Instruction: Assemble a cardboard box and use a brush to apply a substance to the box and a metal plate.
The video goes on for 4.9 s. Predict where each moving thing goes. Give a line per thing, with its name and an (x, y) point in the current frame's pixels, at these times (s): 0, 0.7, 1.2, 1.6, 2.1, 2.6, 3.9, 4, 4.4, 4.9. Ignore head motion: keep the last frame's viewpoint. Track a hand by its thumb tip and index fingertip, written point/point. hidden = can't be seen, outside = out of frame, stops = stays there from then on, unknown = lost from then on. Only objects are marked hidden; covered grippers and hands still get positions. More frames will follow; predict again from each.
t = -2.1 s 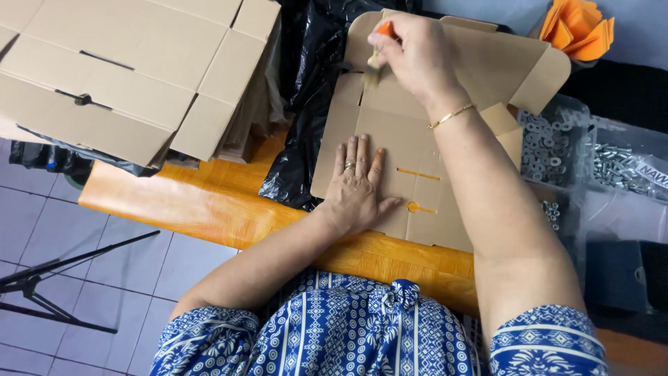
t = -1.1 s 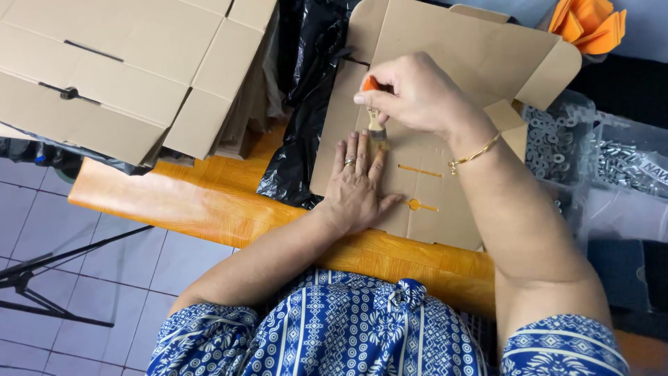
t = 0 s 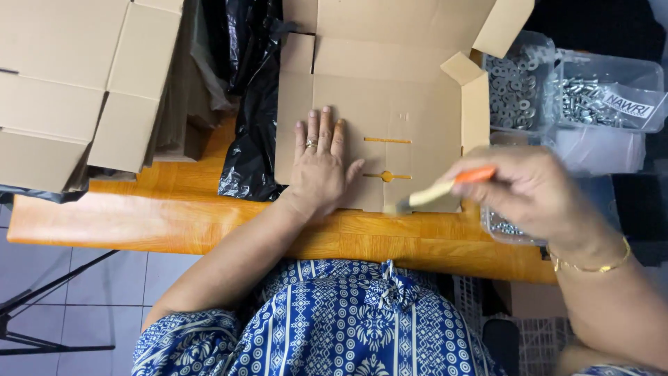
brown cardboard box: (386, 89) (386, 89) (386, 89) (386, 89) (392, 81) (395, 73) (380, 84) (380, 81) (381, 80) (375, 86)
paintbrush with orange-tipped handle: (438, 190) (542, 167) (553, 229) stops
left hand: (365, 164)/(339, 122) (366, 227)/(366, 156) (360, 216)/(365, 170) (339, 226)/(336, 158) (330, 218)/(336, 154) (280, 176)/(301, 138) (339, 184)/(332, 153) (337, 182)/(333, 166) (335, 163)/(333, 160) (325, 192)/(323, 159)
right hand: (457, 191)/(443, 184) (583, 190)/(574, 178) (534, 233)/(554, 222) (393, 212)/(400, 187) (408, 186)/(413, 179) (433, 163)/(432, 166) (406, 149)/(422, 153) (403, 150)/(420, 154) (519, 168)/(556, 142) (489, 185)/(497, 160)

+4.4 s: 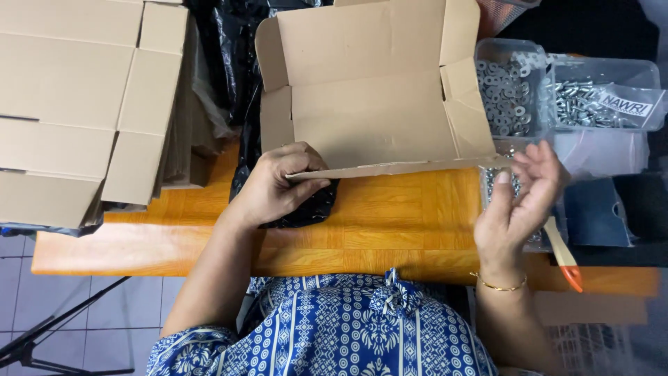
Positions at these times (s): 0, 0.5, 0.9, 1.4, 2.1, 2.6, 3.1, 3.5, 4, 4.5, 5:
left hand: (328, 180)/(327, 177) (320, 208)/(316, 177) (335, 197)/(337, 163) (388, 173)/(388, 157) (391, 171)/(389, 164) (391, 172)/(389, 163) (279, 208)/(276, 134) (269, 172)/(275, 162) (285, 167)/(291, 156) (276, 175)/(263, 156) (289, 186)/(281, 150)
right hand: (508, 174)/(542, 147) (485, 191)/(489, 166) (486, 169)/(492, 150) (484, 161)/(497, 140) (478, 175)/(476, 159) (433, 189)/(457, 151) (440, 179)/(463, 147) (441, 178)/(465, 150) (444, 175)/(485, 143) (441, 174)/(460, 152) (440, 174)/(452, 148)

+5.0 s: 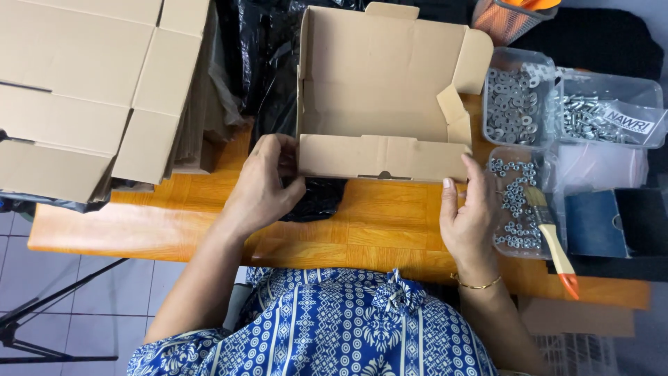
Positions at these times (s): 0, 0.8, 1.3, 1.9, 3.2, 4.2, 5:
brown cardboard box: (384, 94) (383, 96) (383, 97) (381, 98) (378, 112) (379, 113) (379, 107)
left hand: (300, 181)/(295, 144) (326, 180)/(318, 175) (333, 185)/(329, 154) (365, 176)/(356, 180) (384, 202)/(379, 195) (290, 108)/(283, 85) (288, 74)/(289, 82)
right hand: (450, 179)/(464, 154) (421, 191)/(436, 175) (399, 179)/(394, 181) (398, 184)/(402, 180) (449, 147)/(444, 131) (456, 139)/(453, 127) (464, 132)/(462, 124)

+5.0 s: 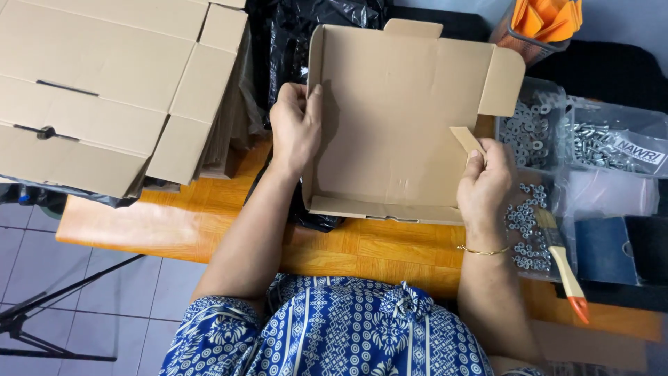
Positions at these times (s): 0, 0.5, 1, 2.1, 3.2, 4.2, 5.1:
brown cardboard box: (397, 123) (393, 137) (397, 134) (402, 141) (405, 114) (406, 106) (439, 122)
black plastic bag: (284, 78) (284, 78) (284, 78) (284, 78) (284, 78) (284, 78) (282, 93)
left hand: (313, 89)/(313, 96) (323, 105)/(321, 90) (324, 120)/(330, 104) (329, 117)/(332, 109) (338, 93)/(337, 85) (336, 97)/(338, 90) (355, 106)/(356, 102)
right hand: (477, 151)/(475, 143) (454, 149)/(473, 129) (474, 139)/(482, 128) (469, 149)/(488, 137) (459, 118)/(471, 114) (470, 117)/(489, 111) (293, 191)/(303, 161)

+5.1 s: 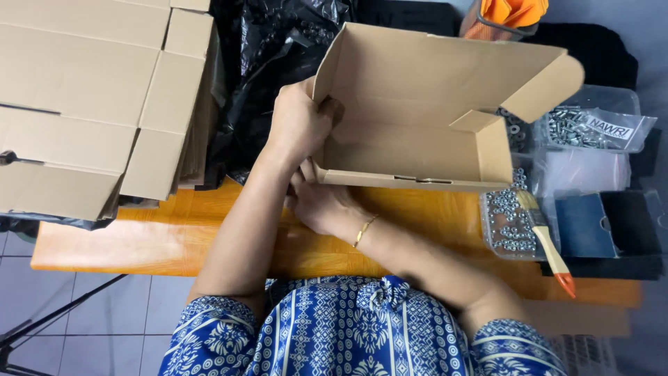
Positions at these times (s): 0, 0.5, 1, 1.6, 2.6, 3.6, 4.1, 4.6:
brown cardboard box: (417, 117) (378, 128) (379, 119) (374, 127) (375, 134) (376, 125) stops
black slotted metal plate: (407, 16) (407, 16) (407, 16) (407, 16) (399, 25) outside (479, 0) (381, 145)
black plastic bag: (256, 99) (241, 58) stops
left hand: (332, 106)/(333, 102) (300, 112)/(300, 105) (304, 113)/(304, 104) (302, 96)/(294, 55) (292, 98)/(304, 77) (290, 88)/(277, 55) (290, 89)/(276, 53) (343, 106)/(354, 109)
right hand: (276, 197)/(285, 165) (314, 220)/(309, 207) (388, 183)/(400, 178) (443, 31)/(439, 28) (398, 69)/(405, 12) (475, 13)/outside (476, 71)/outside (375, 215)/(437, 152)

